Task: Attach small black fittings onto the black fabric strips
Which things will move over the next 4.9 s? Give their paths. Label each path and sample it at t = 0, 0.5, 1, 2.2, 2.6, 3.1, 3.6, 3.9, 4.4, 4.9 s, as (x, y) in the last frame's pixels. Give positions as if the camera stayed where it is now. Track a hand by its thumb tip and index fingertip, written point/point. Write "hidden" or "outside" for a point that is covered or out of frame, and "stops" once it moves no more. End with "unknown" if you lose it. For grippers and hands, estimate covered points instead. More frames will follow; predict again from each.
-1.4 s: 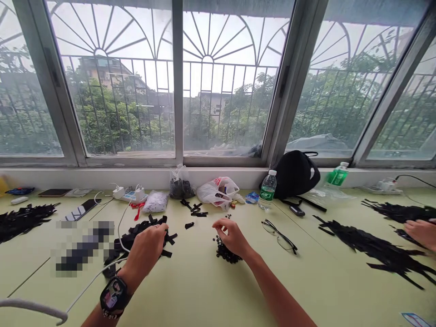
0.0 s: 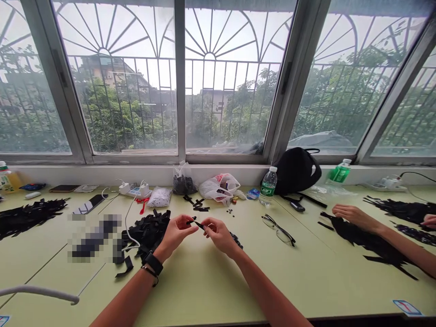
black fabric strip: (200, 225) (201, 227) (190, 228) (200, 229) (198, 229) (201, 231) (201, 237) (202, 237) (202, 239) (201, 245)
left hand: (199, 228)/(196, 221) (200, 229)/(199, 231) (195, 227)/(196, 221) (200, 226)/(199, 235) (196, 222)/(196, 219) (200, 230)/(198, 237) (198, 235)/(193, 241) (198, 237)/(194, 241) (197, 245)/(200, 235) (200, 245)/(209, 242)
right hand: (203, 228)/(201, 227) (212, 223)/(210, 223) (218, 232)/(215, 234) (204, 226)/(207, 235) (203, 225)/(206, 233) (206, 229)/(212, 236) (208, 237)/(211, 241) (208, 237)/(211, 241) (205, 234)/(212, 235) (224, 223)/(224, 226)

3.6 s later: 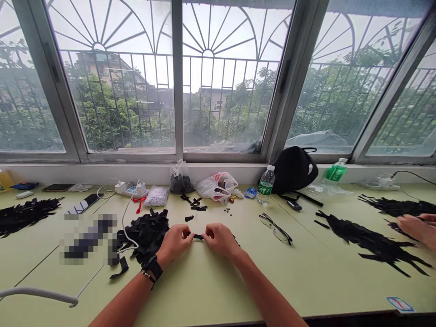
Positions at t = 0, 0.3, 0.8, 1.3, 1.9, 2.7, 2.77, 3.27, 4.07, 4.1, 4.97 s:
small black fitting: hidden hidden hidden hidden hidden hidden (221, 223) (201, 230) hidden hidden hidden
left hand: (195, 235)/(191, 241) (195, 236)/(191, 240) (194, 244)/(197, 234) (197, 245)/(207, 241) (195, 247)/(201, 235) (197, 244)/(200, 233) (197, 245)/(201, 233) (200, 250)/(203, 231) (200, 252)/(204, 232) (200, 252)/(204, 232) (202, 252)/(204, 227)
right hand: (205, 236)/(208, 240) (206, 236)/(209, 240) (203, 234)/(210, 234) (222, 222)/(222, 225) (219, 231)/(216, 233) (217, 226)/(218, 228) (217, 222)/(218, 225) (202, 233)/(200, 232) (200, 238)/(199, 240) (200, 238)/(199, 240) (199, 236)/(198, 234)

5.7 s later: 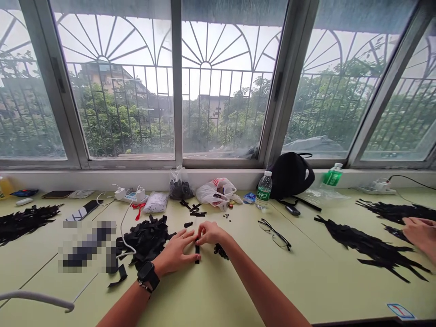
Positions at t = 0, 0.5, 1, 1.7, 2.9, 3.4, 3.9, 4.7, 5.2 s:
black fabric strip: (197, 250) (195, 247) (192, 244) (192, 246) (187, 241) (187, 237) (190, 236) (188, 222) (187, 222)
left hand: (200, 260)/(201, 237) (196, 249)/(200, 242) (192, 244)/(196, 236) (197, 251)/(198, 242) (192, 237)/(195, 237) (191, 231)/(192, 231) (191, 233)/(191, 230) (186, 227)/(185, 226) (185, 242)/(191, 241)
right hand: (198, 247)/(200, 238) (197, 242)/(195, 241) (198, 241)/(193, 236) (203, 245)/(196, 243) (197, 239)/(192, 237) (190, 238)/(189, 237) (189, 234)/(191, 232) (195, 233)/(193, 226) (210, 238)/(206, 236)

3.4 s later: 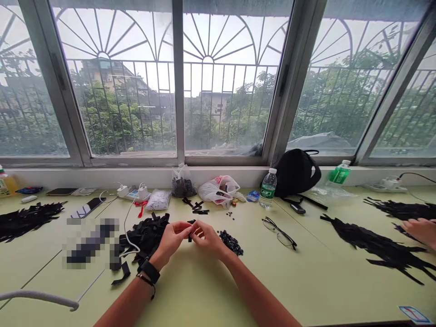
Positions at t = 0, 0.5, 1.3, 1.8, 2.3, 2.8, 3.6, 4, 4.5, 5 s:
black fabric strip: (190, 235) (192, 234) (190, 220) stops
black fabric strip: hidden hidden hidden hidden hidden (155, 235) (177, 227) (187, 238) (190, 239) (185, 232)
left hand: (194, 228)/(194, 229) (194, 231)/(193, 228) (188, 225)/(187, 223) (188, 240)/(193, 239) unknown
right hand: (192, 236)/(192, 234) (192, 232)/(193, 229) (197, 231)/(195, 224) (213, 235)/(208, 234) (219, 237)/(211, 240) (221, 236)/(213, 238) (221, 246)/(219, 246) (222, 247)/(219, 246) (217, 240)/(215, 241) (209, 245)/(205, 246)

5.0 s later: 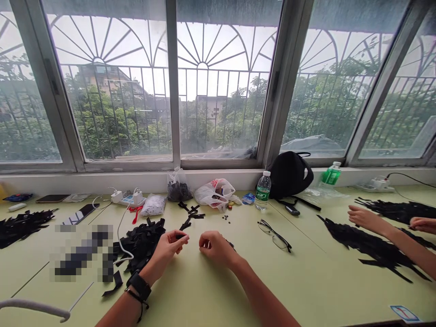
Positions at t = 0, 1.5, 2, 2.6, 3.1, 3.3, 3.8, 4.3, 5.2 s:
black fabric strip: (181, 238) (184, 239) (197, 240) (195, 243) (196, 246) (196, 247) (197, 249) (198, 249) (199, 253)
left hand: (189, 237)/(188, 238) (190, 243)/(189, 241) (193, 242)/(192, 242) (192, 242)/(189, 250) (192, 247)/(188, 254) (193, 247)/(189, 255) (192, 249)/(188, 256) (191, 256)/(193, 252) (197, 259)/(203, 254)
right hand: (205, 250)/(202, 251) (192, 246)/(191, 245) (193, 243)/(193, 246) (200, 241)/(206, 246) (205, 245)/(207, 249) (206, 245)/(208, 248) (206, 245)/(208, 249) (205, 243)/(209, 245) (206, 237)/(211, 243)

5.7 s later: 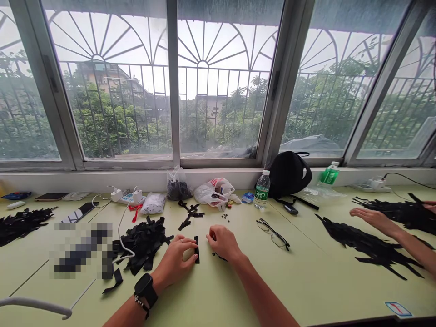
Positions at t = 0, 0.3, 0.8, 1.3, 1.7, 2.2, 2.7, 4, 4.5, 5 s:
right hand: (210, 237)/(212, 240) (209, 237)/(211, 241) (207, 242)/(207, 243) (210, 244)/(206, 243) (210, 242)/(204, 242) (210, 242)/(203, 243) (209, 242)/(203, 243) (208, 239)/(201, 241) (205, 241)/(199, 241) (202, 249)/(194, 248)

